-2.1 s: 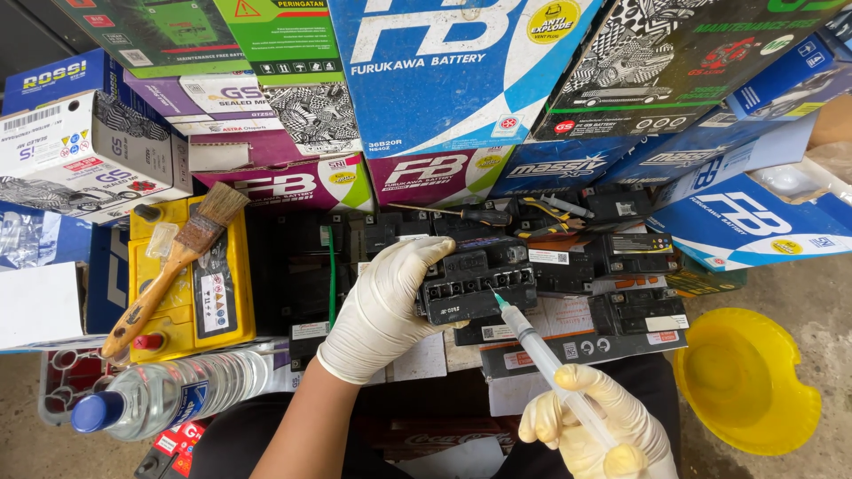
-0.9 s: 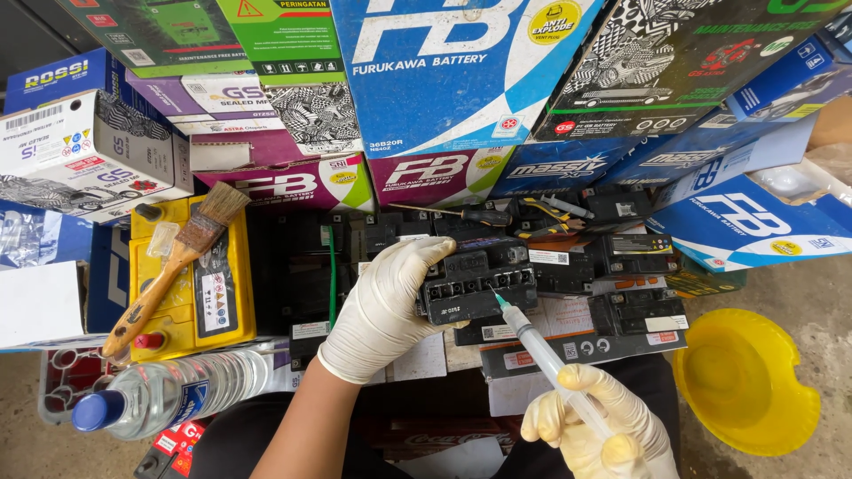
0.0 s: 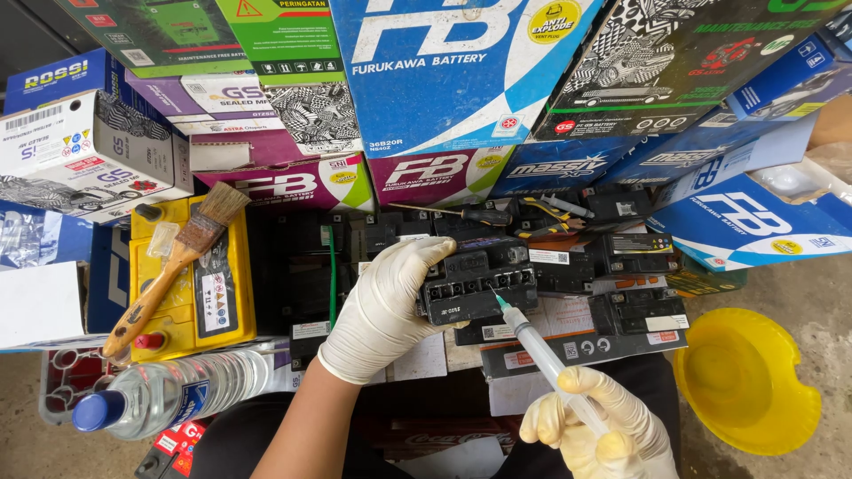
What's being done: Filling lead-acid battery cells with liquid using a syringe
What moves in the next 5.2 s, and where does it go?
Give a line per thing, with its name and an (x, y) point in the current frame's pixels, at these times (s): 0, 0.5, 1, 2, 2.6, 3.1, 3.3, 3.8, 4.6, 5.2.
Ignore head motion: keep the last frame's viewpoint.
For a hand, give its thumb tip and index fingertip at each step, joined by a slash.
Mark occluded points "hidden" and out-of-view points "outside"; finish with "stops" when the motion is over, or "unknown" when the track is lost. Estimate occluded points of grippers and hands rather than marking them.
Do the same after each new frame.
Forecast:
small black battery with open cells: (478, 283) (478, 283) (477, 282) (476, 282) (477, 282) (478, 282) (478, 282) (477, 283) (476, 279) (467, 266)
clear syringe with green needle hub: (547, 362) (547, 361) (546, 360) (546, 359) (546, 358) (547, 358) (547, 358) (548, 358) (550, 352) (632, 334)
left hand: (469, 320)/(450, 246) (470, 319)/(451, 246) (471, 319)/(452, 246) (470, 318)/(451, 247) (470, 319)/(451, 247) (470, 319)/(451, 246) (471, 319)/(451, 246) (471, 318)/(451, 247) (469, 320)/(449, 243) (464, 313)/(447, 227)
right hand: (615, 453)/(564, 384) (590, 401)/(566, 384) (593, 407)/(567, 385) (609, 439)/(568, 382) (588, 427)/(569, 388) (606, 433)/(571, 387) (607, 434)/(571, 386) (610, 430)/(573, 386) (607, 421)/(567, 369) (700, 434)/(656, 369)

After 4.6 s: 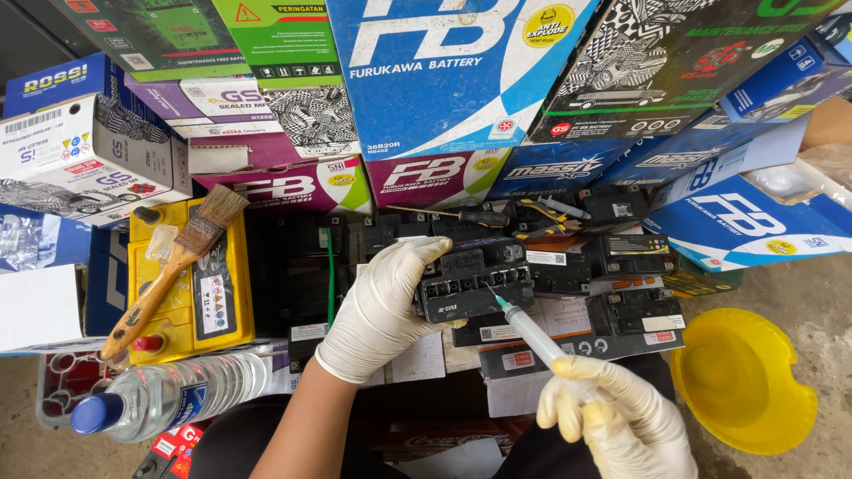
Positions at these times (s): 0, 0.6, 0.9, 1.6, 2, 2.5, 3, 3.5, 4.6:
small black battery with open cells: (474, 281) (465, 267) (459, 264) (437, 258) (437, 258) (437, 258) hidden hidden hidden
clear syringe with green needle hub: (547, 351) (627, 333) (662, 336) (763, 369) (808, 400) (793, 419) (749, 404) (732, 396) (723, 394)
left hand: (467, 321)/(447, 244) (462, 314)/(444, 229) (464, 307)/(443, 224) (494, 340)/(435, 259) (721, 471)/(730, 437) (773, 443)/(774, 421) (734, 419)/(707, 411) (722, 411)/(689, 402) (725, 409)/(691, 404)
right hand: (603, 419)/(564, 369) (695, 432)/(651, 367) (684, 424)/(665, 368) (716, 404)/(732, 373) (758, 424)/(778, 392) (745, 437)/(759, 411) (733, 424)/(734, 397) (722, 415)/(716, 400) (707, 409)/(702, 397)

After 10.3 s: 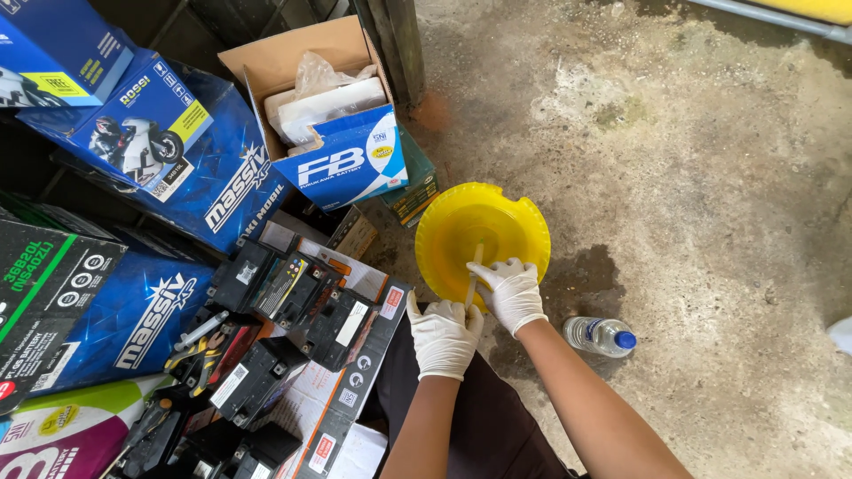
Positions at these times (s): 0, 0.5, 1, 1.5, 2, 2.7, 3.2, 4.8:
clear syringe with green needle hub: (474, 273) (474, 273) (475, 273) (477, 273) (485, 288) (318, 477) outside hidden
left hand: (477, 309)/(462, 324) (475, 307)/(461, 324) (474, 307)/(460, 323) (477, 307)/(461, 321) (482, 345)/(465, 332) outside/(290, 453) outside outside
right hand: (478, 286)/(472, 272) (477, 286)/(472, 272) (477, 286)/(472, 271) (481, 284)/(474, 272) (485, 296)/(476, 278) outside outside unknown

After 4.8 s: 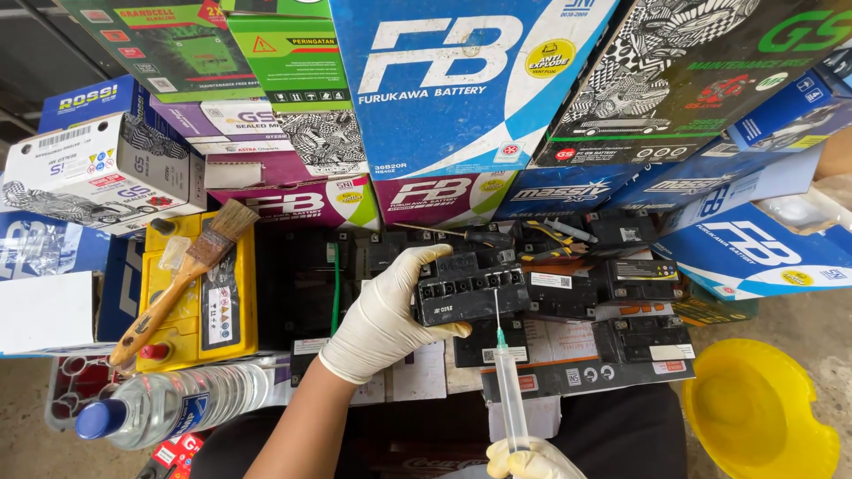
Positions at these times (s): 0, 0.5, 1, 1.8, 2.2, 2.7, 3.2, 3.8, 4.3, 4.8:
clear syringe with green needle hub: hidden hidden (526, 403) (632, 365) (625, 362) (616, 367) (607, 376) (604, 371) stops
left hand: (467, 338)/(446, 248) (474, 342)/(452, 255) (468, 341)/(450, 258) (470, 339)/(452, 261) stops

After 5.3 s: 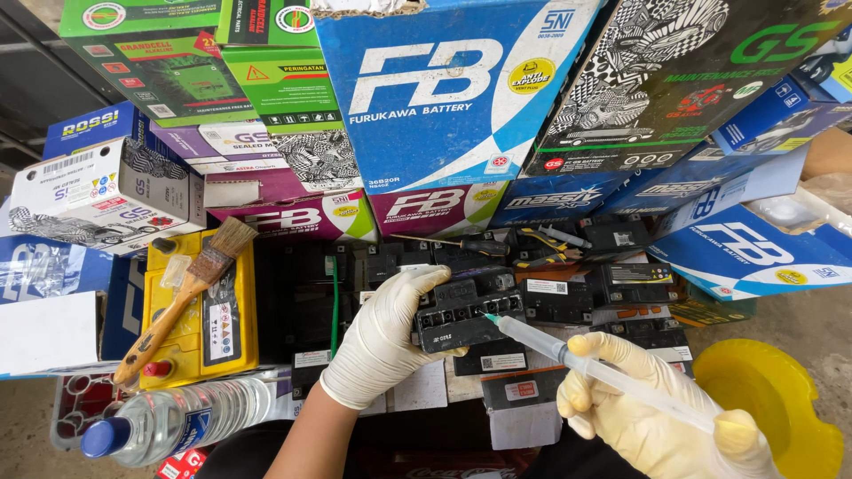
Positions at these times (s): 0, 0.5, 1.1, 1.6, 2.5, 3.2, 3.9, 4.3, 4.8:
clear syringe with green needle hub: (591, 369) (593, 357) (594, 347) (589, 352) (586, 347) (555, 381) (547, 391) (545, 389) (545, 383)
right hand: (733, 415)/(571, 349) (736, 385)/(567, 339) (729, 366)/(560, 331) (727, 375)/(563, 338) (719, 360)/(572, 331) (589, 395)/(530, 357) (628, 458)/(526, 365) outside/(529, 367) (572, 400)/(537, 365)

